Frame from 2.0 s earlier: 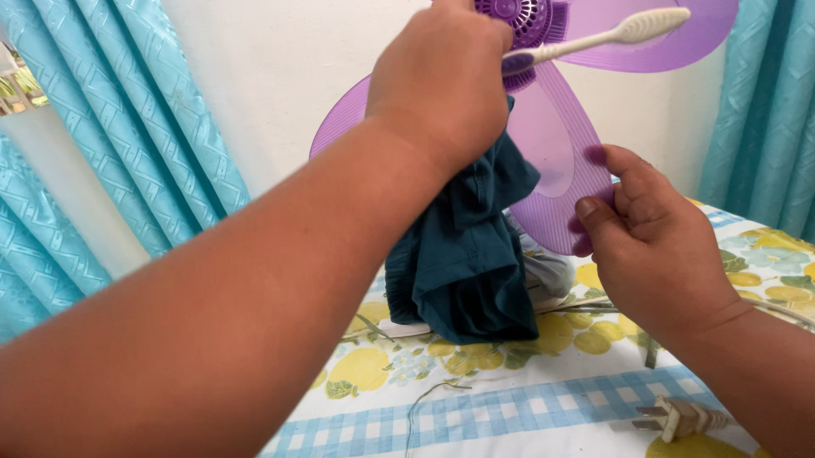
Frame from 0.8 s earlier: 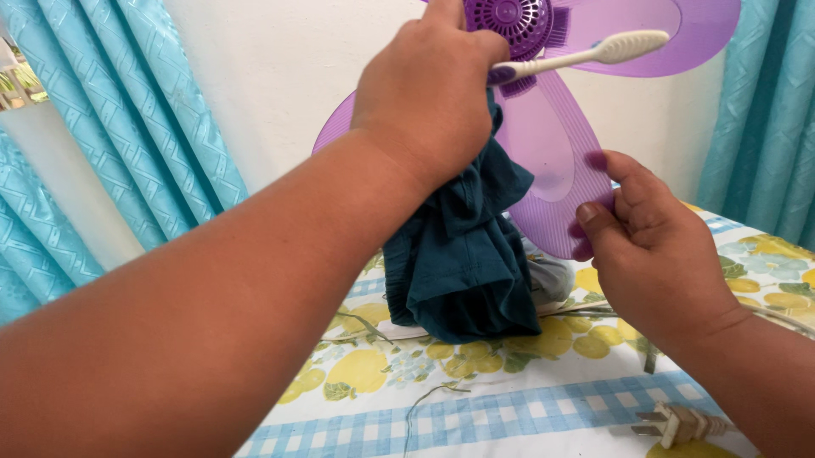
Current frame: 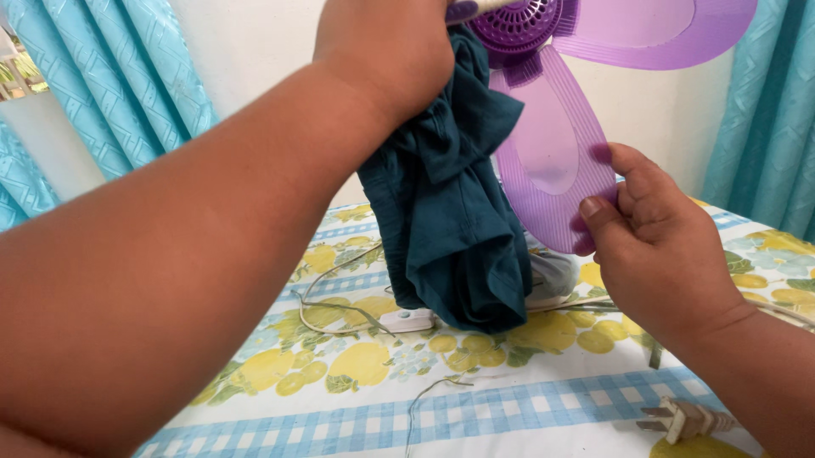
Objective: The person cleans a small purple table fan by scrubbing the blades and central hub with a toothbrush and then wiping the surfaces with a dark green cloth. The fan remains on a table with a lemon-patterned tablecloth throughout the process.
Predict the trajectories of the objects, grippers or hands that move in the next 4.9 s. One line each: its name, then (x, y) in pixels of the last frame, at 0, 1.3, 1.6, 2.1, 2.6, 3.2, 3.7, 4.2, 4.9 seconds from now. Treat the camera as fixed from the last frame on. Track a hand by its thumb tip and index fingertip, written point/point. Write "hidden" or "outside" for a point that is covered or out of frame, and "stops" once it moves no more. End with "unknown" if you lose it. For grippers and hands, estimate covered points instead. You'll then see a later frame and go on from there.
white and purple toothbrush: (474, 6) hidden hidden (443, 5) hidden hidden (437, 8) (382, 36) (457, 70)
dark green cloth: (448, 191) (456, 204) (457, 203) (472, 210) (470, 198) (473, 204) (474, 208) (445, 240) (499, 264)
left hand: (430, 24)/(451, 4) (453, 30)/(434, 54) (457, 9)/(439, 29) (474, 26)/(450, 10) outside/(444, 7) (459, 12)/(445, 18) (460, 29)/(444, 29) (420, 95)/(404, 103) (474, 151)/(468, 137)
right hand: (585, 211)/(590, 158) (590, 210)/(596, 156) (585, 212)/(591, 158) (589, 211)/(593, 157) (588, 210)/(593, 155) (599, 207)/(609, 157) (608, 201)/(617, 152) (627, 199)/(651, 141) (578, 229)/(551, 173)

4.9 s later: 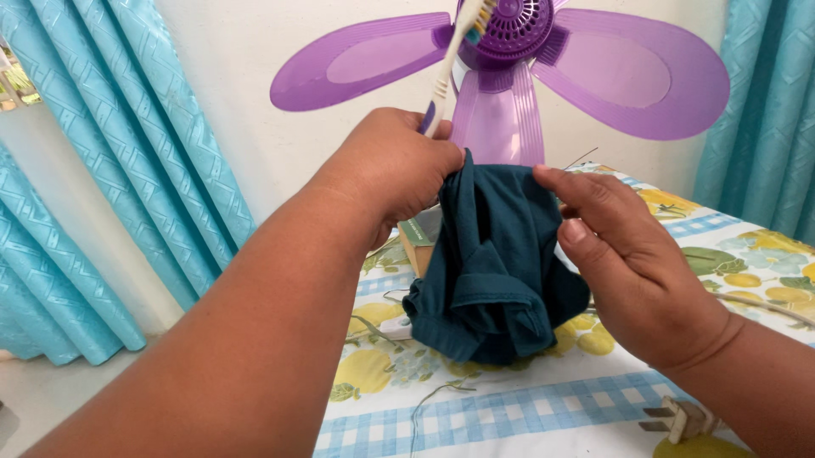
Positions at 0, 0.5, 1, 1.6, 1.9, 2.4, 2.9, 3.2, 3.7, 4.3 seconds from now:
white and purple toothbrush: (446, 74) (463, 94) (355, 51) hidden hidden hidden (436, 8) (446, 10) (466, 14) (492, 18)
dark green cloth: (494, 265) (501, 275) (446, 241) (446, 203) (461, 219) (463, 220) (480, 233) (475, 232) (473, 225) (496, 251)
purple table fan blades: (502, 71) (509, 69) (505, 75) (509, 69) (507, 69) (509, 67) (514, 66) (513, 71) (514, 67) (524, 70)
left hand: (465, 153)/(459, 139) (470, 182)/(461, 164) (404, 94)/(403, 108) (424, 15)/(406, 25) (440, 32)/(422, 48) (442, 31)/(426, 53) (459, 29)/(439, 24) (459, 25)/(437, 30) (450, 12)/(436, 5) (497, 51)/(484, 45)
right hand: (569, 228)/(542, 173) (573, 215)/(543, 175) (563, 222)/(536, 183) (563, 227)/(562, 177) (566, 225)/(565, 173) (570, 223)/(579, 156) stops

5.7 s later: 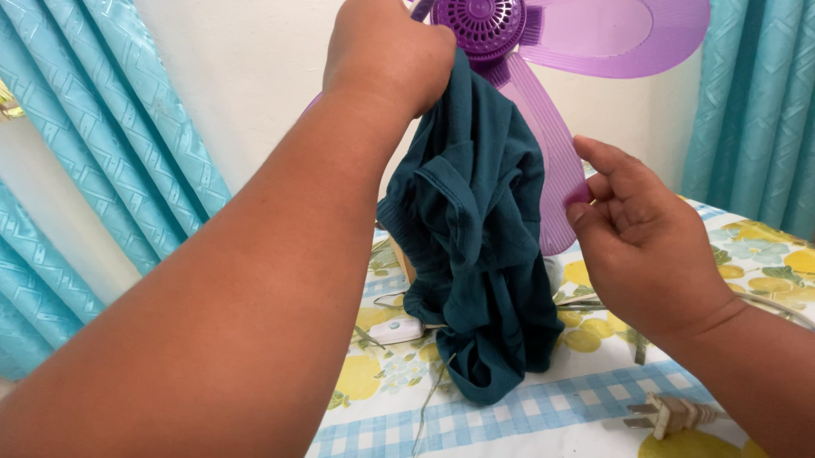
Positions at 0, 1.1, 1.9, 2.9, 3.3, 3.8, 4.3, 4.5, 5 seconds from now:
white and purple toothbrush: (423, 9) (365, 28) (430, 100) hidden hidden hidden hidden hidden (367, 17)
dark green cloth: (474, 235) (475, 228) (471, 304) (475, 240) (473, 235) (474, 236) (470, 234) (467, 231) (473, 238)
left hand: (434, 40)/(412, 36) (406, 33)/(409, 47) (473, 153)/(466, 169) (428, 29)/(430, 36) (435, 42)/(423, 52) (437, 33)/(425, 37) (431, 35)/(421, 41) (416, 23)/(413, 29) (396, 55)/(376, 67)
right hand: (574, 216)/(571, 153) (583, 203)/(596, 146) (584, 208)/(576, 160) (557, 224)/(538, 185) (559, 225)/(552, 167) (558, 229)/(565, 146) (559, 229)/(564, 147) (563, 225)/(565, 145) (592, 213)/(588, 139)

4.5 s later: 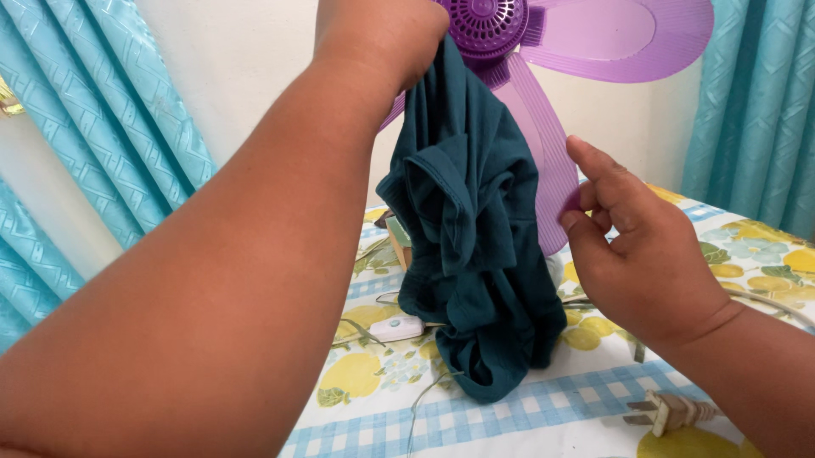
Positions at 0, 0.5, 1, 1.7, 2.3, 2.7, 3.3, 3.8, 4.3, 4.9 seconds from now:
white and purple toothbrush: hidden (369, 16) (379, 74) (488, 134) (443, 21) (444, 15) (445, 28) (460, 43) (465, 36) (476, 227)
dark green cloth: (469, 232) (475, 238) (456, 280) (484, 325) (479, 246) (462, 344) stops
left hand: (418, 22)/(415, 29) (398, 54)/(378, 66) (401, 144)/(395, 148) (464, 193)/(458, 204) (443, 42)/(439, 29) (443, 48)/(422, 17) (448, 71)/(438, 44) (448, 81)/(436, 36) (454, 80)/(437, 39) (467, 268)/(436, 274)
right hand: (564, 226)/(567, 146) (594, 214)/(590, 139) (621, 207)/(625, 127) (551, 235)/(534, 179) (550, 253)/(521, 198) (541, 242)/(519, 191) (545, 242)/(520, 193) (544, 246)/(521, 192) (541, 256)/(524, 191) (544, 254)/(532, 202)

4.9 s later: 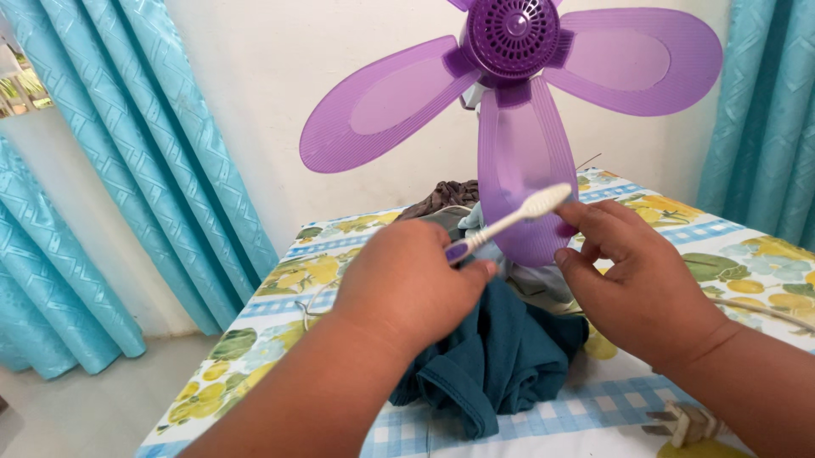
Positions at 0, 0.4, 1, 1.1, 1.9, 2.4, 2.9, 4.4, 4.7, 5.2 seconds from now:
white and purple toothbrush: (494, 229) (444, 129) (560, 69) (588, 90) (585, 116) (553, 124) (511, 96) (454, 108) (504, 94) (451, 100)
dark green cloth: (499, 354) (505, 297) (517, 260) (521, 267) (514, 273) (514, 269) (491, 300) (482, 328) stops
purple table fan blades: (512, 81) (514, 84) (521, 64) (521, 63) (511, 65) (512, 74) stops
left hand: (484, 269)/(453, 274) (477, 182)/(462, 190) (510, 117)/(499, 80) (520, 133)/(510, 80) (514, 152)/(533, 97) (494, 164)/(499, 122) (493, 163)/(475, 156) (431, 155)/(437, 120) (462, 129)/(480, 99) (420, 142)/(430, 115)
right hand: (560, 258)/(549, 206) (566, 254)/(547, 204) (570, 254)/(554, 212) (573, 256)/(552, 211) (570, 257)/(579, 161) stops

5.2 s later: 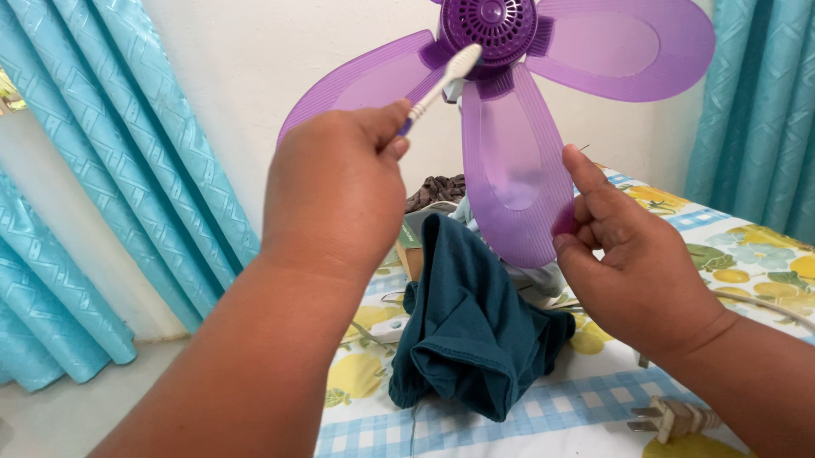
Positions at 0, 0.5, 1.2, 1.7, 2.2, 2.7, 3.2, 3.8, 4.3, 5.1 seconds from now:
white and purple toothbrush: (433, 93) (475, 91) (474, 104) (474, 98) (480, 83) (490, 45) (499, 77) (484, 84) (491, 68) (475, 56)
left hand: (402, 138)/(412, 109) (443, 130)/(454, 102) (436, 140)/(449, 117) (434, 130)/(450, 105) (434, 116)/(458, 87) (448, 94)/(471, 70) (466, 118)/(480, 99) (439, 125)/(460, 97) (451, 106)/(465, 85) (416, 70)/(445, 54)

